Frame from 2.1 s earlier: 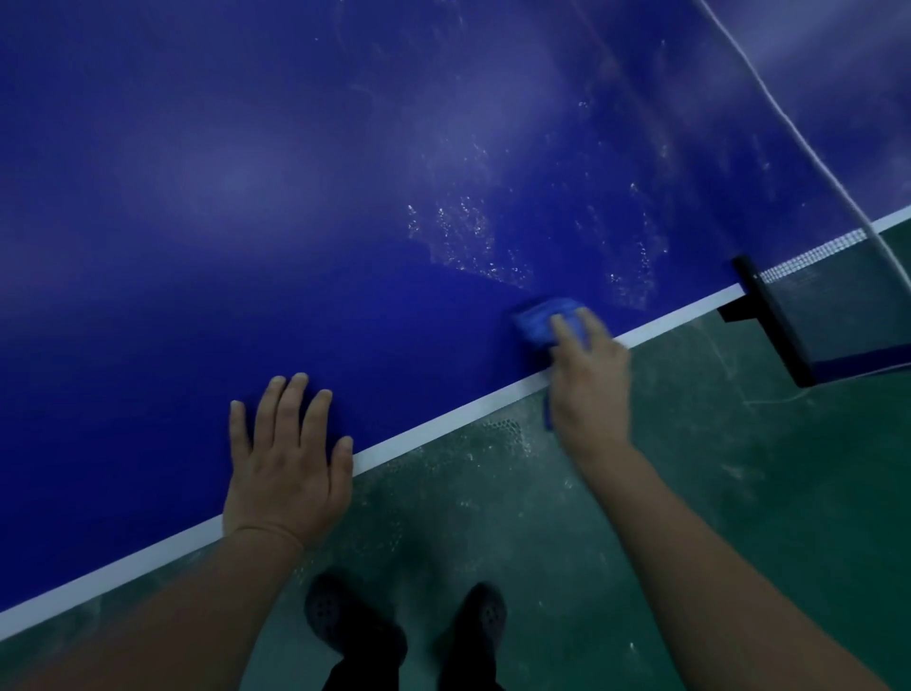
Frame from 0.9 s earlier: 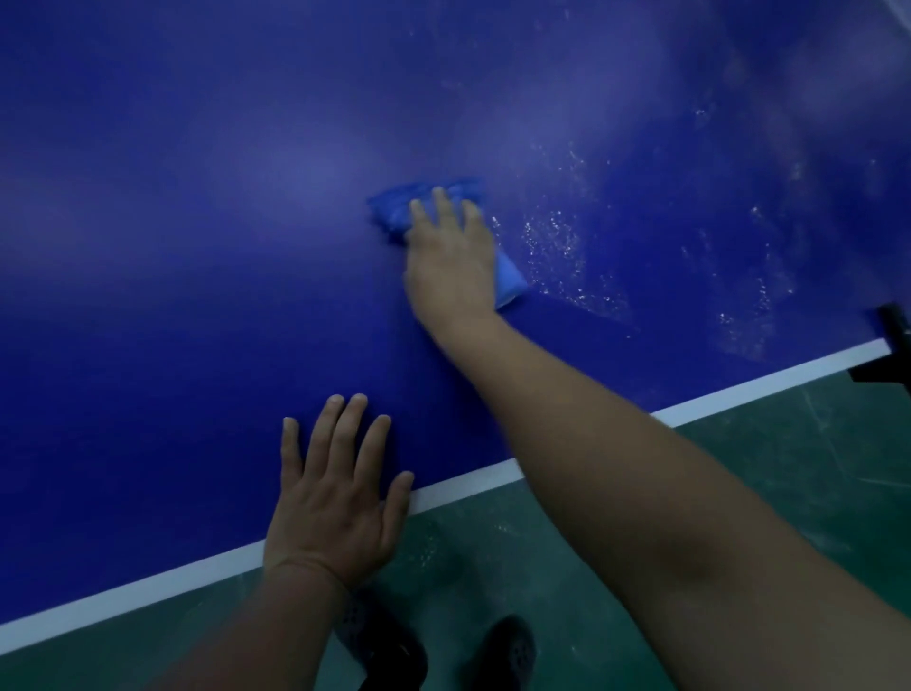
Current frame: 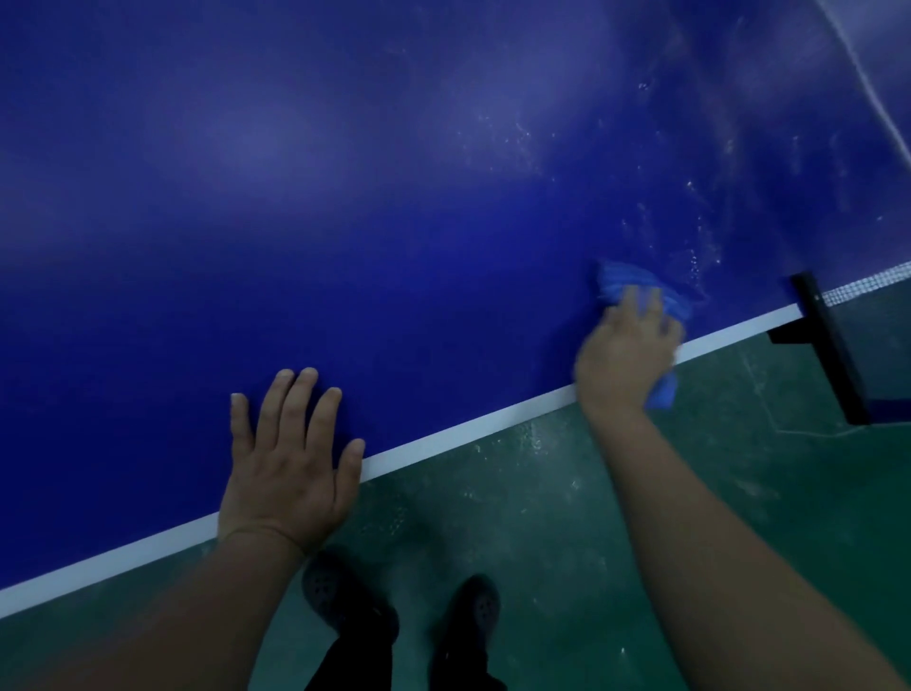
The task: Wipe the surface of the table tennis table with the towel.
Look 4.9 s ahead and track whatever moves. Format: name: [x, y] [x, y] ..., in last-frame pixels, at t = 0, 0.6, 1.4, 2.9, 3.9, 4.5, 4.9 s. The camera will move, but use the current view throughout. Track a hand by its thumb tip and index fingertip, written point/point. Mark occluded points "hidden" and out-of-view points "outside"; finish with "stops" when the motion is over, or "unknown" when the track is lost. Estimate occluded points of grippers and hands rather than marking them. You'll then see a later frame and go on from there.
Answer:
blue folded towel: [641, 321] [621, 336] [425, 341] [342, 109] outside outside outside
left hand: [353, 440]/[321, 398] [353, 439]/[321, 396] [351, 440]/[324, 396] [228, 104]/[192, 101] [230, 119]/[199, 104] [231, 116]/[201, 106] [231, 110]/[199, 102]
right hand: [623, 323]/[629, 300] [632, 351]/[624, 320] [410, 363]/[394, 329] [352, 145]/[304, 128] outside outside outside

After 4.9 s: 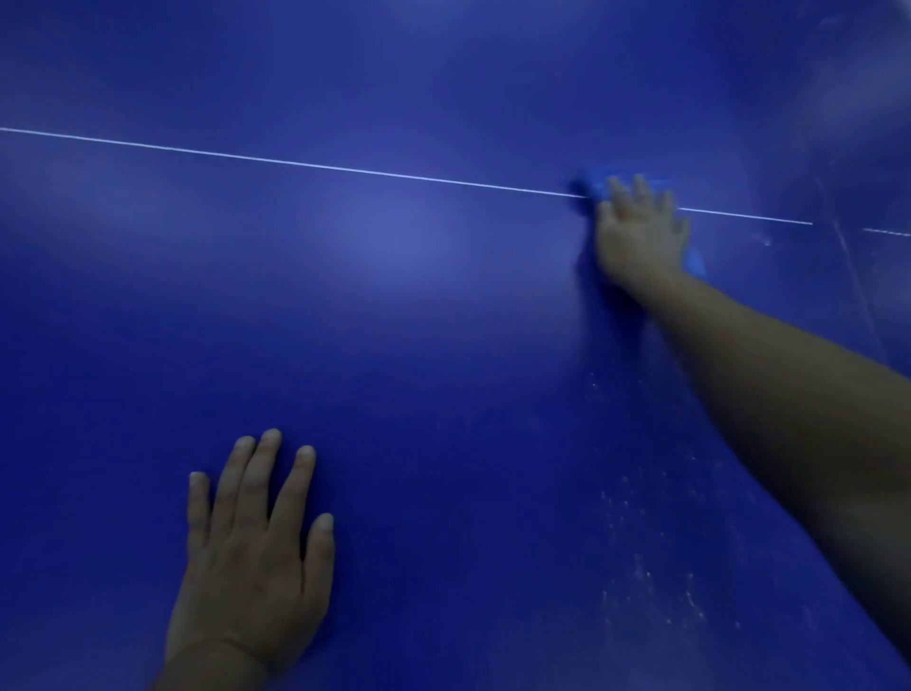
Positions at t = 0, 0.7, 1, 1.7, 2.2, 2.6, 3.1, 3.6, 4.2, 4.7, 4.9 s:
blue folded towel: [636, 221] [520, 334] [587, 318] [610, 315] [638, 393] [674, 651] outside outside outside outside outside
left hand: [325, 517]/[299, 456] [319, 516]/[294, 455] [320, 517]/[297, 453] [322, 517]/[296, 451] [323, 525]/[288, 451] outside/[299, 625] outside outside outside outside outside
right hand: [607, 204]/[618, 177] [506, 365]/[481, 331] [566, 335]/[545, 306] [573, 310]/[562, 275] [608, 407]/[585, 364] [653, 690]/[603, 631] outside outside outside outside outside

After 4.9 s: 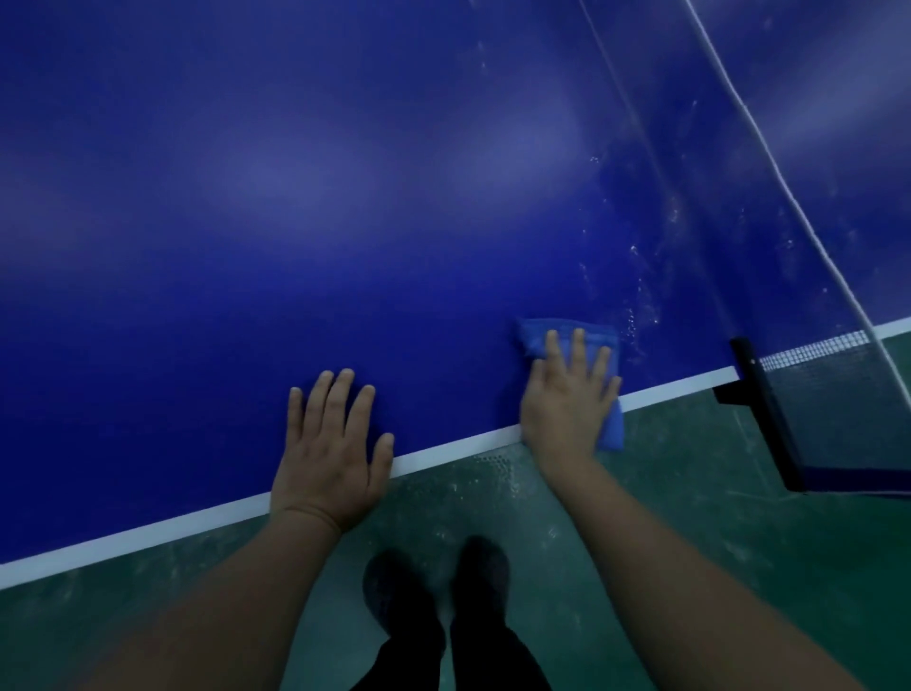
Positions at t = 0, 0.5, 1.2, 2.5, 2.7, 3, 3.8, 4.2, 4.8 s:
blue folded towel: [575, 376] [545, 358] [511, 225] [673, 413] [673, 365] [635, 361] [540, 380] [522, 348] [490, 293]
left hand: [384, 438]/[359, 398] [387, 434]/[361, 398] [444, 398]/[419, 365] [444, 395]/[417, 362] [444, 395]/[419, 363] stops
right hand: [540, 363]/[556, 332] [510, 352]/[515, 314] [486, 218]/[492, 189] [678, 444]/[671, 396] [672, 374]/[674, 346] [617, 361]/[616, 338] [545, 398]/[513, 381] [509, 371]/[493, 350] [469, 322]/[443, 294]

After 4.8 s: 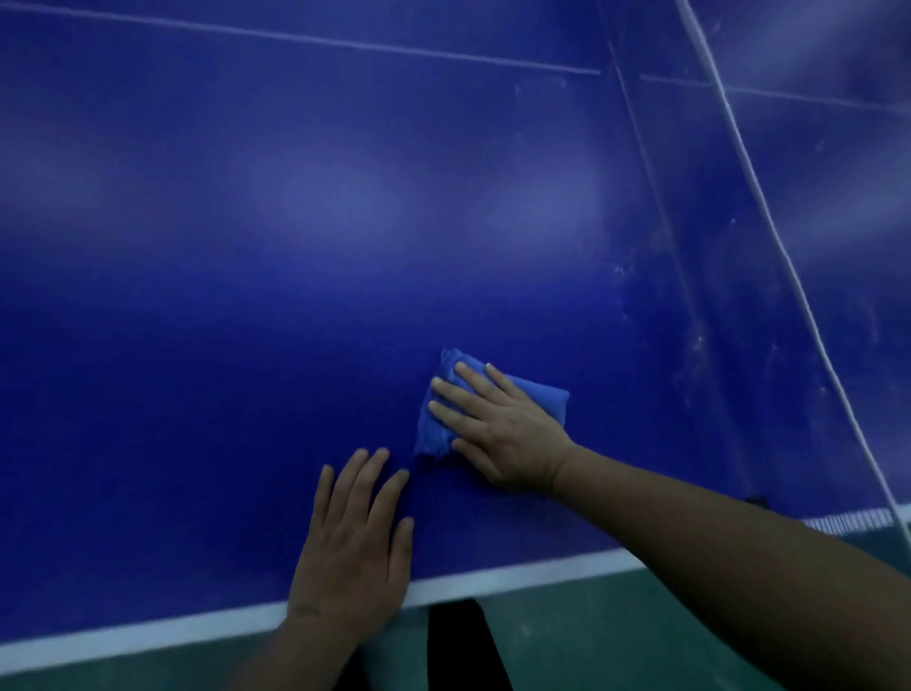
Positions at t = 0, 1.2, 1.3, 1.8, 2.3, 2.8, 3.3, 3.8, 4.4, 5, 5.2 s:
blue folded towel: [484, 409] [516, 121] [485, 128] [543, 127] [508, 82] [565, 108] [620, 197] [636, 237] [609, 172] [558, 142] [562, 204]
left hand: [407, 521]/[399, 479] [425, 201]/[405, 189] [424, 205]/[405, 191] [423, 207]/[404, 192] [425, 206]/[403, 190] [426, 208]/[403, 192] [430, 205]/[405, 194] [431, 202]/[407, 189] stops
right hand: [455, 439]/[433, 399] [484, 118]/[480, 97] [451, 122]/[448, 105] [515, 105]/[525, 92] [482, 57]/[491, 45] [541, 83]/[554, 71] [591, 180]/[607, 165] [614, 214]/[629, 207] [590, 165]/[587, 152] [543, 151]/[529, 135] [544, 226]/[523, 205]

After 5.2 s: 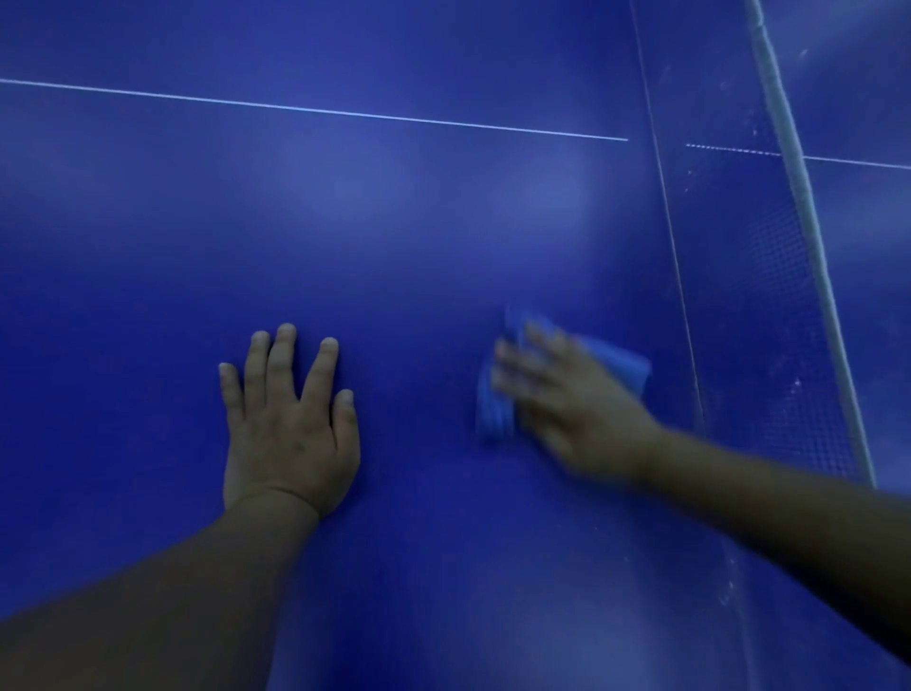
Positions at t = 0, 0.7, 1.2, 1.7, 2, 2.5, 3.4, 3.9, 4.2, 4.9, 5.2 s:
blue folded towel: [552, 378] [576, 615] outside outside outside [587, 568] [621, 243] [683, 483] [702, 646] outside outside
left hand: [343, 391]/[318, 341] [350, 398]/[321, 340] [371, 454]/[379, 397] [393, 497]/[403, 443] [404, 497]/[400, 444] [463, 498]/[449, 416] [460, 485]/[447, 421] [469, 505]/[454, 421] [480, 572]/[477, 478] outside outside
right hand: [524, 408]/[495, 371] [553, 607]/[510, 578] outside/[489, 682] outside/[479, 634] outside [551, 534]/[563, 485] [603, 210]/[624, 189] [665, 441]/[689, 416] [685, 603]/[716, 573] outside outside

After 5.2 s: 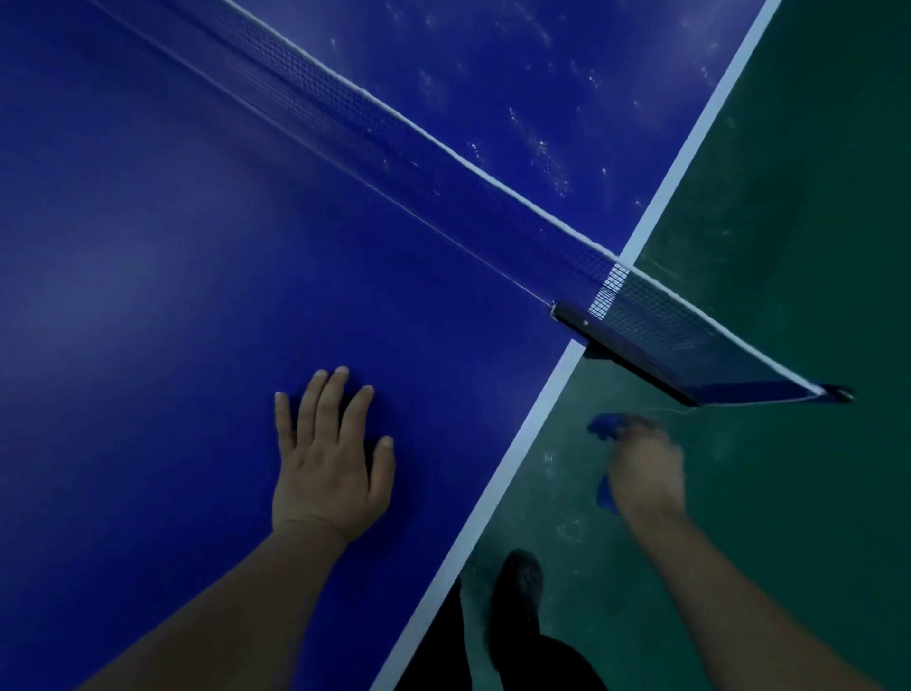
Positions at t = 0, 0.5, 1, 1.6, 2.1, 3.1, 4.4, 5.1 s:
blue folded towel: [615, 452] [576, 373] [595, 424] [515, 454] [536, 423] outside [445, 112] [498, 194]
left hand: [382, 437]/[361, 394] [379, 438]/[359, 395] [381, 435]/[360, 392] [379, 438]/[362, 393] [403, 481]/[399, 446] outside/[901, 398] [676, 276]/[629, 306] [664, 305]/[624, 339]
right hand: [631, 469]/[614, 422] [577, 360]/[579, 351] [605, 405]/[597, 396] [510, 463]/[502, 428] [514, 409]/[516, 380] outside [444, 134]/[404, 130] [519, 229]/[477, 246]

